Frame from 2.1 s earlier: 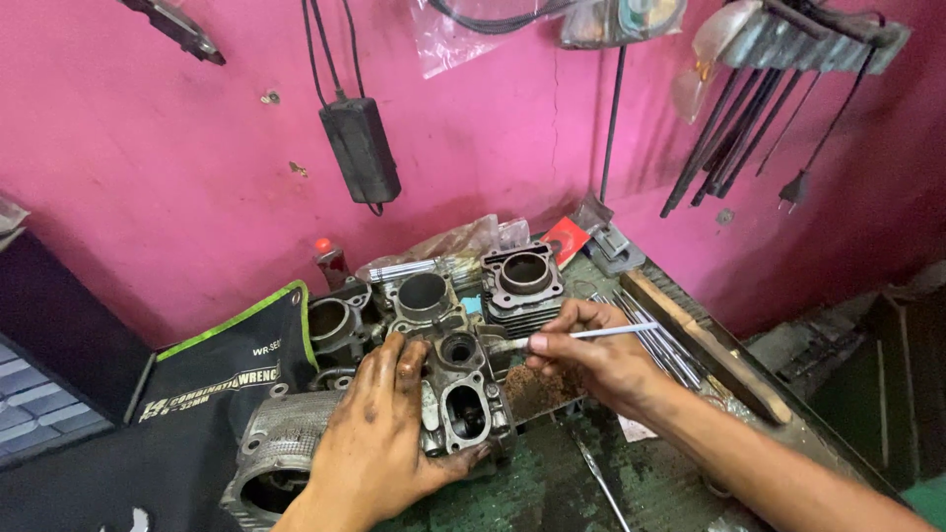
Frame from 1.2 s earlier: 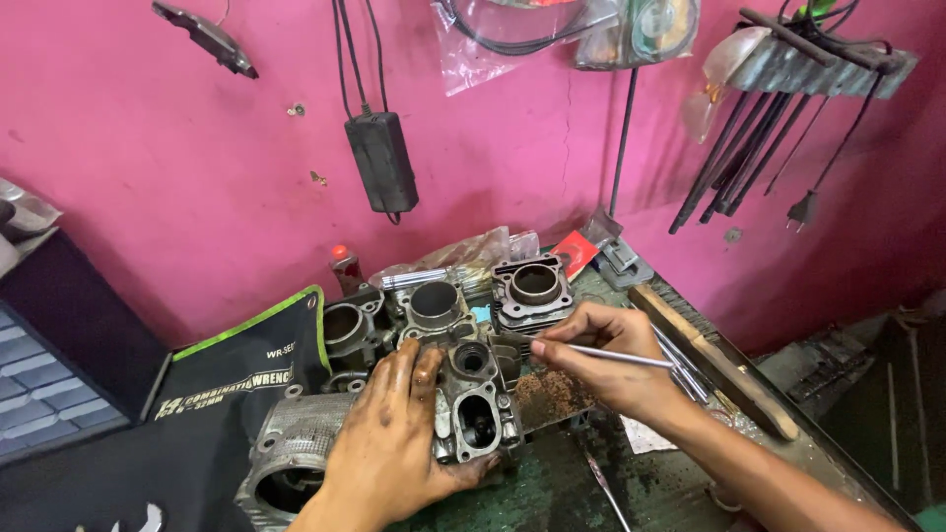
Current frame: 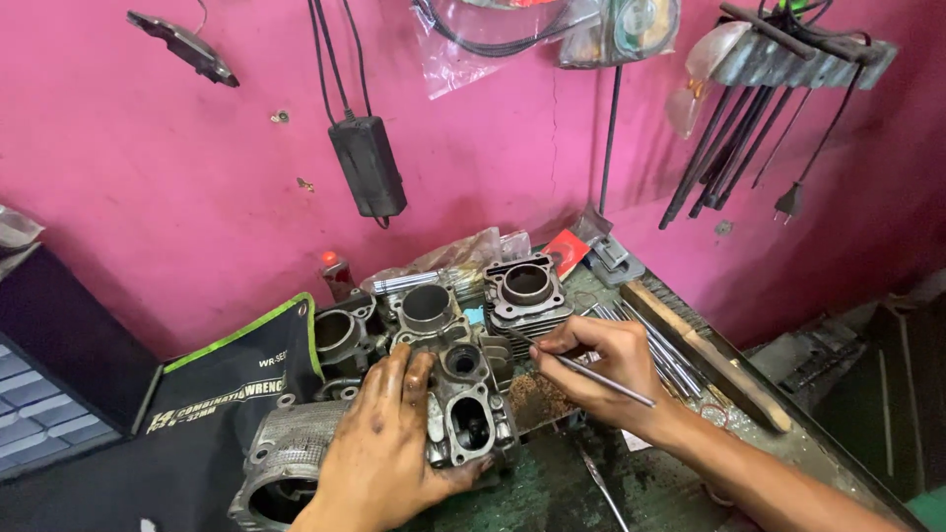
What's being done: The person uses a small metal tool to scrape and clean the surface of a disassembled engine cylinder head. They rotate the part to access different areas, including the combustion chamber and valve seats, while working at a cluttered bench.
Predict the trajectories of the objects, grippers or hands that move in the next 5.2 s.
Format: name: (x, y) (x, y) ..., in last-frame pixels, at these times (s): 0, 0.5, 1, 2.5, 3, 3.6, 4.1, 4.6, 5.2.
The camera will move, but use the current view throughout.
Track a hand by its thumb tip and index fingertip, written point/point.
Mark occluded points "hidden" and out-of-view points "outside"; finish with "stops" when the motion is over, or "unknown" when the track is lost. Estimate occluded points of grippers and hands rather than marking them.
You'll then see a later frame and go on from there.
thin metal scraper tool: (585, 372) (577, 371) (590, 367) (578, 354) (571, 350) (577, 354) (589, 364) (588, 364) (595, 343)

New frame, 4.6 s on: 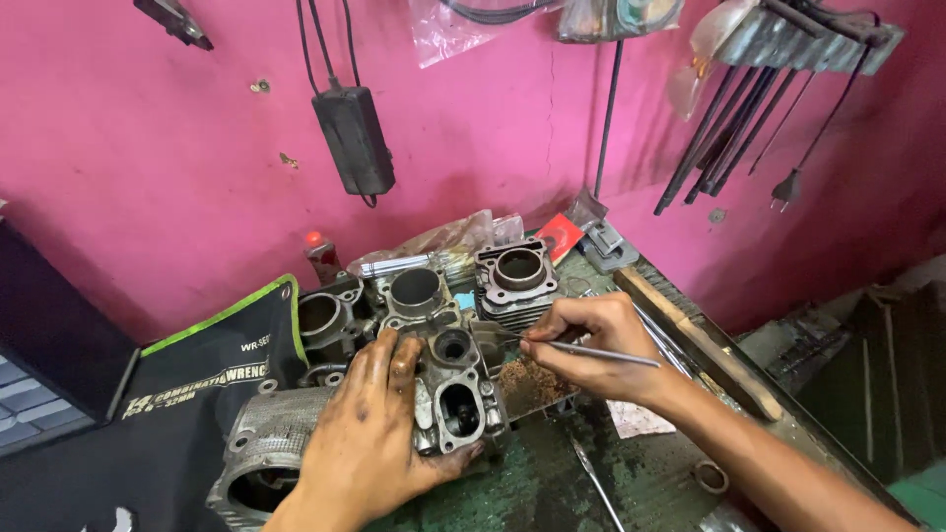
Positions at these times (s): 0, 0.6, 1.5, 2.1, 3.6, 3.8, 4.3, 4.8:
thin metal scraper tool: (582, 350) (590, 329) (554, 306) (560, 405) (586, 318) (586, 331) (584, 324) (585, 323)
right hand: (524, 347)/(545, 351) (527, 336)/(540, 334) (508, 329)/(492, 310) (498, 404)/(501, 382) (525, 349)/(541, 342) (528, 370)/(539, 361) (543, 358)/(553, 351) (536, 356)/(545, 349)

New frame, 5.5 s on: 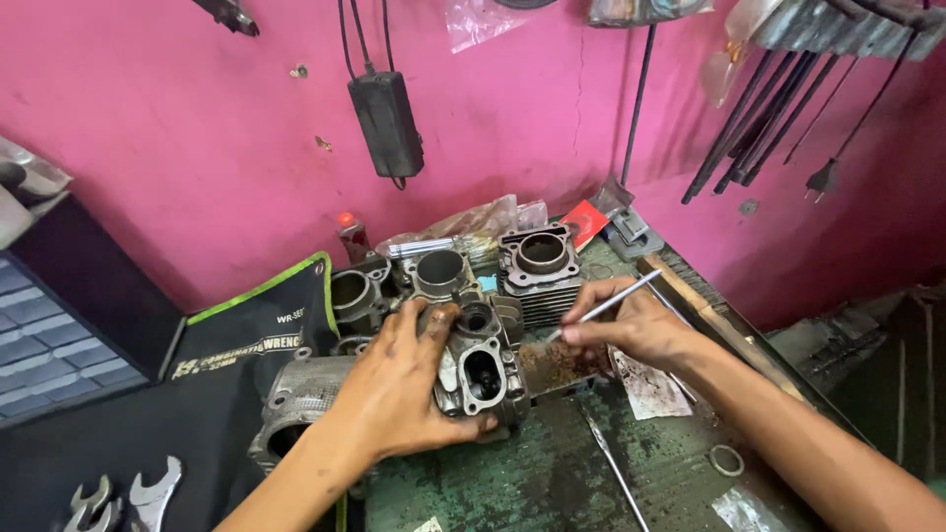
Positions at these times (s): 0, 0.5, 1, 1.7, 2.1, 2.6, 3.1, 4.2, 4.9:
finned aluminium cylinder head: (464, 365) (468, 366) (481, 394) (476, 389) stops
thin metal scraper tool: (603, 306) (585, 330) (601, 301) (588, 324) (586, 322) (600, 324) (598, 329) (600, 335) (596, 339)
left hand: (494, 427)/(455, 304) (487, 422)/(489, 313) (496, 383)/(477, 332) (488, 335)/(476, 332) (462, 336)/(462, 323) (475, 338)/(481, 327) stops
right hand: (565, 338)/(571, 332) (559, 362)/(562, 355) (572, 326)/(578, 312) (559, 353)/(559, 344) (554, 365)/(550, 353) (567, 354)/(567, 345) (571, 358)/(567, 350) (571, 378)/(574, 371) (567, 384)/(569, 376)

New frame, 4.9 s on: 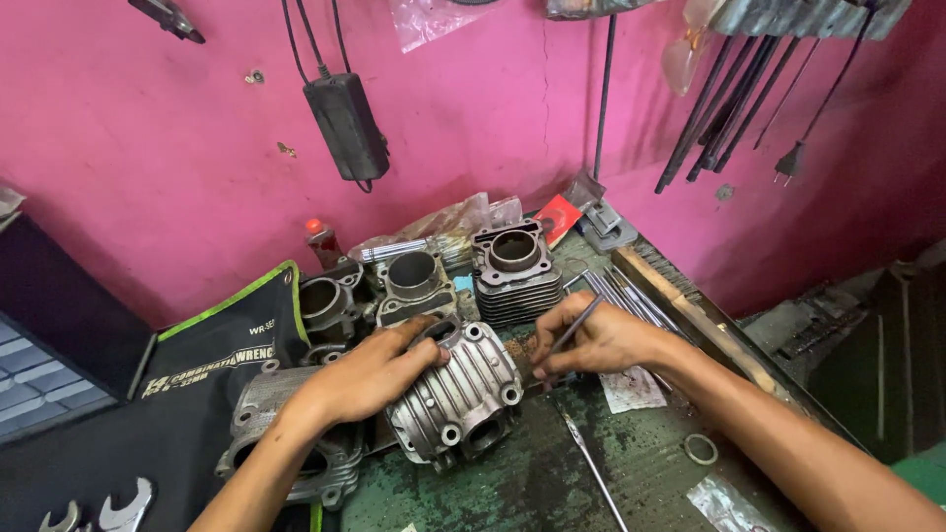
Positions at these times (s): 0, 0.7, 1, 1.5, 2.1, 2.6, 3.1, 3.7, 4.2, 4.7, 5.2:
right hand: (538, 382)/(540, 374) (536, 385)/(540, 376) (529, 385)/(533, 375) (532, 373)/(534, 365) (533, 380)/(535, 371) (538, 362)/(538, 354) (532, 382)/(534, 374) (528, 382)/(529, 365) (537, 376)/(541, 368) (542, 360)/(546, 358) (535, 387)/(544, 379)

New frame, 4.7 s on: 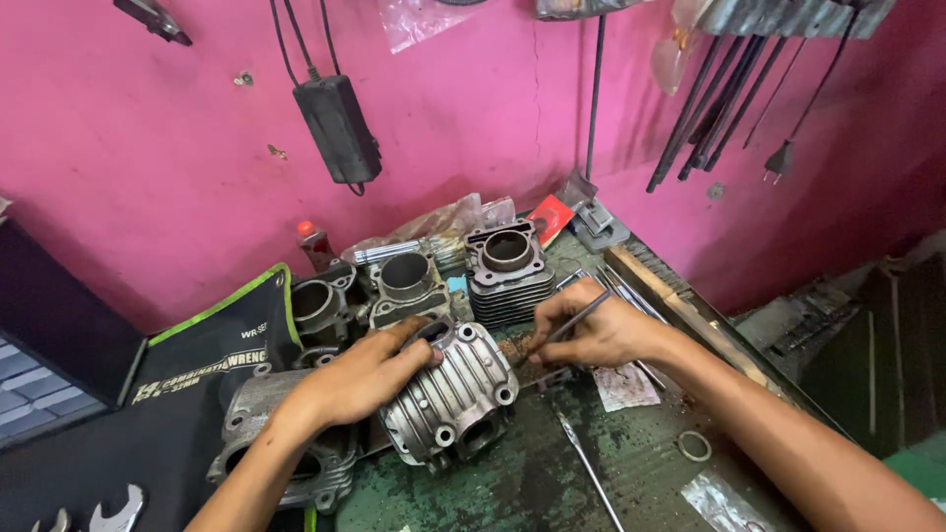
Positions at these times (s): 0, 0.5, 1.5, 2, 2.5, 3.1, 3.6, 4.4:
finned aluminium cylinder head: (445, 392) (444, 392) (445, 393) (445, 393) (449, 388) (445, 391) (451, 418) (438, 425)
left hand: (429, 340)/(440, 328) (430, 340)/(441, 326) (429, 345)/(437, 327) (455, 373)/(415, 309) (495, 442)/(479, 307) (486, 438)/(466, 318) (499, 399)/(449, 330) (490, 392)/(414, 346)
right hand: (535, 358)/(539, 356) (528, 385)/(537, 377) (530, 365)/(532, 360) (538, 380)/(540, 370) (531, 373)/(541, 362) (530, 382)/(539, 370) (533, 349)/(540, 342) (529, 394)/(550, 372)

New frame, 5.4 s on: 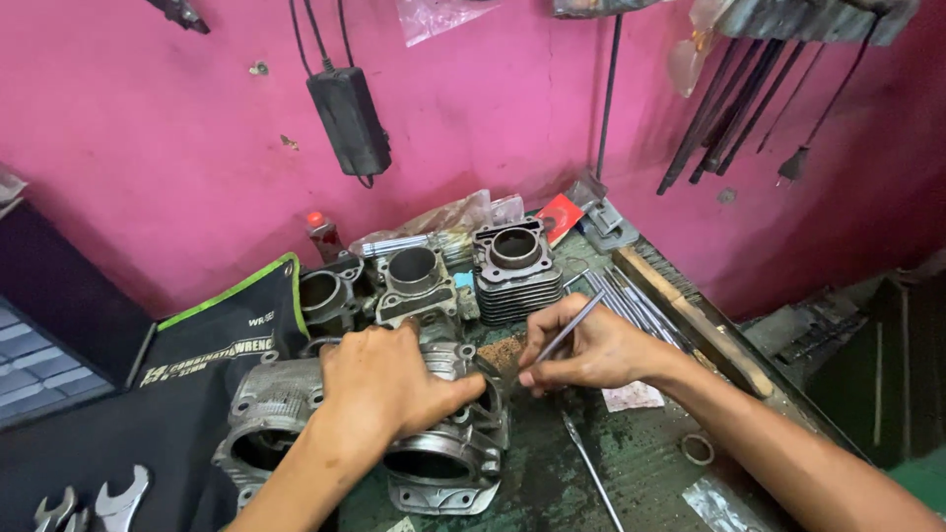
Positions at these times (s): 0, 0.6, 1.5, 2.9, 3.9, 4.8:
thin metal scraper tool: (562, 337) (564, 334) (560, 351) (561, 368) (570, 387) (569, 363)
right hand: (524, 384)/(530, 375) (524, 384)/(532, 377) (519, 394)/(528, 384) (524, 396)/(537, 393) (534, 439)/(537, 428) (532, 397)/(537, 390)

